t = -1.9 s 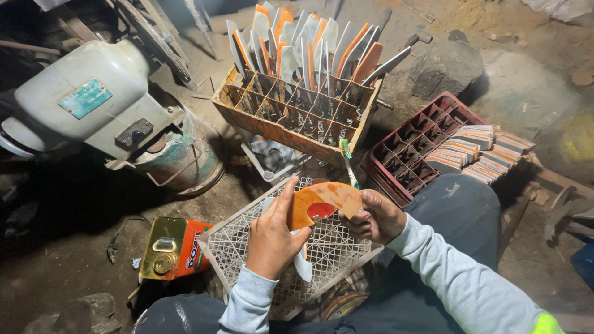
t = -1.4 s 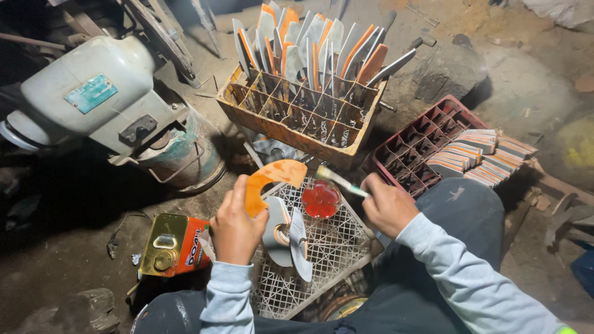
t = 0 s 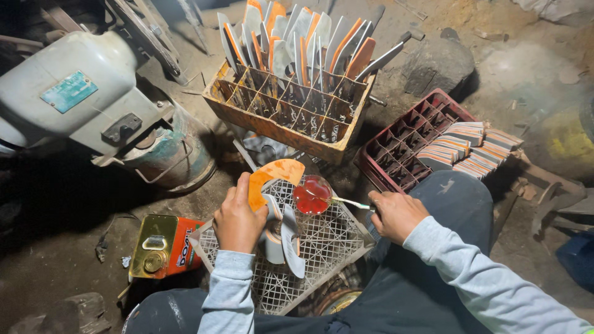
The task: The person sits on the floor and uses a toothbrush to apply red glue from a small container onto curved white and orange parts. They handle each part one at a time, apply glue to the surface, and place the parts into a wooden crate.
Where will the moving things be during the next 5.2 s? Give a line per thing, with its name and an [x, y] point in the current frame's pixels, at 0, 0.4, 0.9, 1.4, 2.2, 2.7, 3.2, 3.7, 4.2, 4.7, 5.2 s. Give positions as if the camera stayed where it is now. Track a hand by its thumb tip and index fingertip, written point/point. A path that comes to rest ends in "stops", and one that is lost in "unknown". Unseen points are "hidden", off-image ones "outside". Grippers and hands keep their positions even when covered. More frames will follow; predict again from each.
green and white toothbrush: [360, 205] [348, 197] [328, 190] [305, 196] [325, 187] [330, 189] [340, 178] [367, 184] [356, 195] [352, 197] [351, 192]
orange curved part: [268, 173] [277, 176] [278, 175] [282, 173] [268, 169] [270, 171] [300, 190] [295, 181] [303, 195] [301, 196] [292, 188]
left hand: [267, 207]/[246, 173] [275, 210]/[256, 178] [282, 212]/[259, 180] [282, 209]/[260, 177] [270, 206]/[246, 174] [268, 205]/[247, 171] [281, 215]/[279, 175] [276, 214]/[270, 174] [284, 223]/[282, 187] [283, 227]/[282, 189] [278, 220]/[270, 182]
right hand: [374, 216]/[376, 201] [366, 206]/[361, 198] [334, 198]/[335, 190] [319, 203]/[321, 192] [330, 201]/[334, 192] [340, 200]/[341, 191] [364, 181]/[349, 170] [393, 189]/[378, 176] [381, 198]/[364, 182] [375, 191]/[358, 183] [378, 192]/[365, 183]

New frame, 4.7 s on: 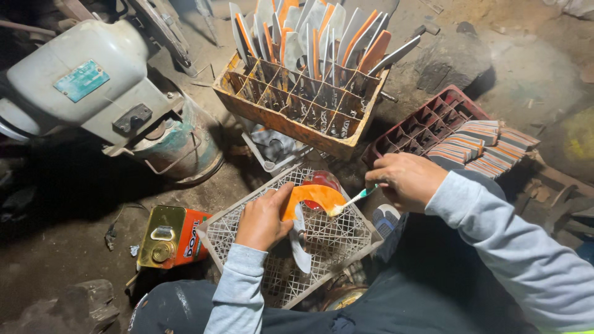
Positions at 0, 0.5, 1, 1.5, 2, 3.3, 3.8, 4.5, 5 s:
green and white toothbrush: [361, 194] [361, 189] [354, 193] [358, 172] [355, 190] [342, 183] [370, 156] [365, 181] [335, 188]
orange curved part: [310, 192] [301, 183] [291, 176] [289, 173] [296, 181] [280, 166] [287, 165] [275, 161] [262, 163]
left hand: [291, 222]/[291, 184] [285, 215]/[278, 177] [282, 210]/[270, 174] [282, 210]/[268, 173] [285, 213]/[275, 176] [282, 200]/[260, 169] [292, 203]/[276, 173] [270, 203]/[294, 178] [257, 203]/[281, 173]
right hand: [385, 189]/[368, 180] [388, 190]/[375, 180] [380, 201]/[367, 189] [376, 188]/[369, 172] [381, 195]/[366, 181] [360, 197]/[355, 183] [378, 168]/[378, 156] [382, 189]/[375, 175] [349, 190]/[338, 179]

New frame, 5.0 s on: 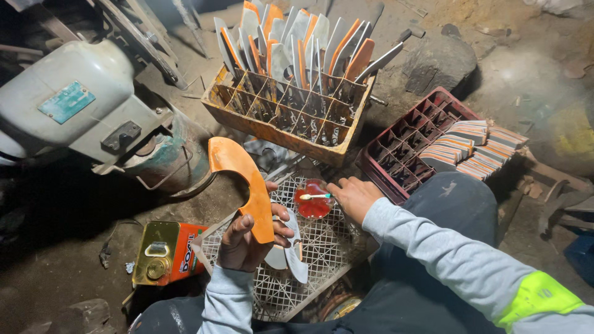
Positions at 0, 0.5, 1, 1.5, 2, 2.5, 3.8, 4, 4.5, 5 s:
green and white toothbrush: [328, 196] [332, 196] [360, 205] [357, 185] [365, 189] [369, 190] [361, 189] [356, 175] [361, 175] [367, 155]
orange curved part: [251, 176] [250, 176] [254, 174] [305, 203] [323, 216] [329, 219] [334, 225] [347, 230] [330, 225] [335, 227]
left hand: [247, 217]/[271, 186] [246, 218]/[271, 185] [250, 215]/[274, 184] [289, 235]/[321, 211] [300, 248]/[341, 228] [301, 255]/[345, 240] [310, 256]/[351, 244] [319, 261]/[358, 247] [299, 256]/[346, 243] [304, 258]/[351, 247]
right hand: [341, 197]/[329, 186] [342, 199]/[339, 189] [375, 212]/[373, 201] [379, 194]/[370, 182] [387, 189]/[372, 181] [401, 194]/[378, 181] [383, 188]/[368, 181] [380, 177]/[367, 167] [392, 181]/[372, 169] [396, 162]/[378, 149]

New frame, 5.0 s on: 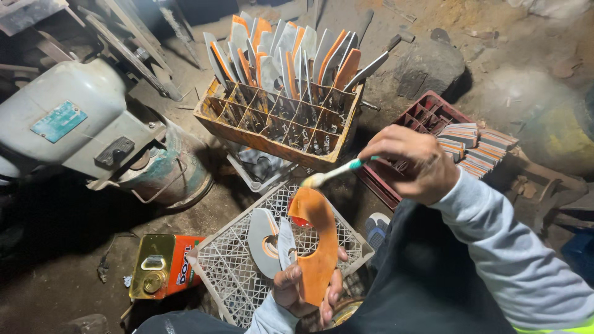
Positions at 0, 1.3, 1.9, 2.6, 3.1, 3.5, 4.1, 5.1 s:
green and white toothbrush: [353, 165] [321, 105] [316, 131] [317, 152] [322, 159] [324, 155] [372, 173] [363, 184]
orange curved part: [326, 237] [276, 181] [300, 153] [288, 168] [288, 167] [291, 172] [317, 196] [332, 205]
left hand: [295, 269]/[342, 255] [256, 214]/[294, 189] [266, 158]/[286, 129] [248, 193]/[268, 148] [250, 185]/[268, 148] [256, 184]/[271, 155] [282, 194]/[308, 171] [266, 195]/[275, 127]
right hand: [382, 171]/[363, 159] [341, 115]/[335, 103] [319, 149]/[304, 153] [347, 162]/[328, 144] [350, 169]/[336, 154] [353, 166]/[335, 149] [362, 203]/[344, 188] [358, 232]/[342, 217]

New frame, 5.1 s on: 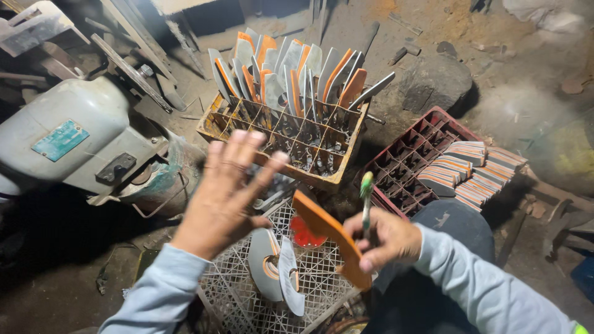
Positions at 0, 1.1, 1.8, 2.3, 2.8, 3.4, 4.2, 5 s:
green and white toothbrush: [367, 213] [329, 89] [349, 109] [328, 205] [328, 205] [324, 224] [326, 231] [333, 224]
orange curved part: [334, 232] [319, 92] [315, 101] stops
white curved part: [286, 276] [286, 276] [286, 276] [286, 276] [282, 281] [223, 229] [226, 223] [231, 221]
left hand: [266, 223]/[277, 159] [256, 251]/[230, 190] [248, 239]/[228, 202] [280, 275]/[272, 275] [274, 276]/[271, 279] [211, 225]/[220, 225] [211, 220]/[225, 219] [217, 215]/[226, 215]
right hand: [361, 265]/[345, 246] [302, 115]/[311, 103] [327, 143]/[336, 124] [324, 227]/[330, 206] [331, 227]/[337, 204] [340, 230]/[331, 215] [335, 231]/[331, 216] [347, 223]/[345, 220]

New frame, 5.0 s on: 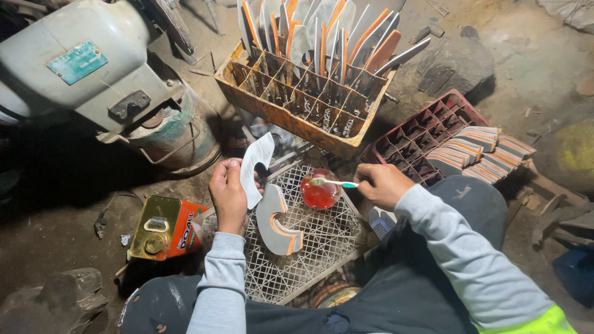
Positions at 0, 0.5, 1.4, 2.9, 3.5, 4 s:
green and white toothbrush: [347, 185] [375, 198] [320, 177] [348, 157] [340, 177] [341, 179]
white curved part: [251, 167] [252, 168] [280, 175] [277, 169] stops
left hand: [234, 162]/[243, 163] [237, 162]/[245, 164] [258, 172]/[271, 174] [255, 171]/[268, 172] stops
right hand: [362, 185]/[359, 182] [389, 206]/[389, 194] [345, 185]/[337, 172] [371, 172]/[360, 157] [364, 183]/[353, 168] [362, 190]/[351, 174]

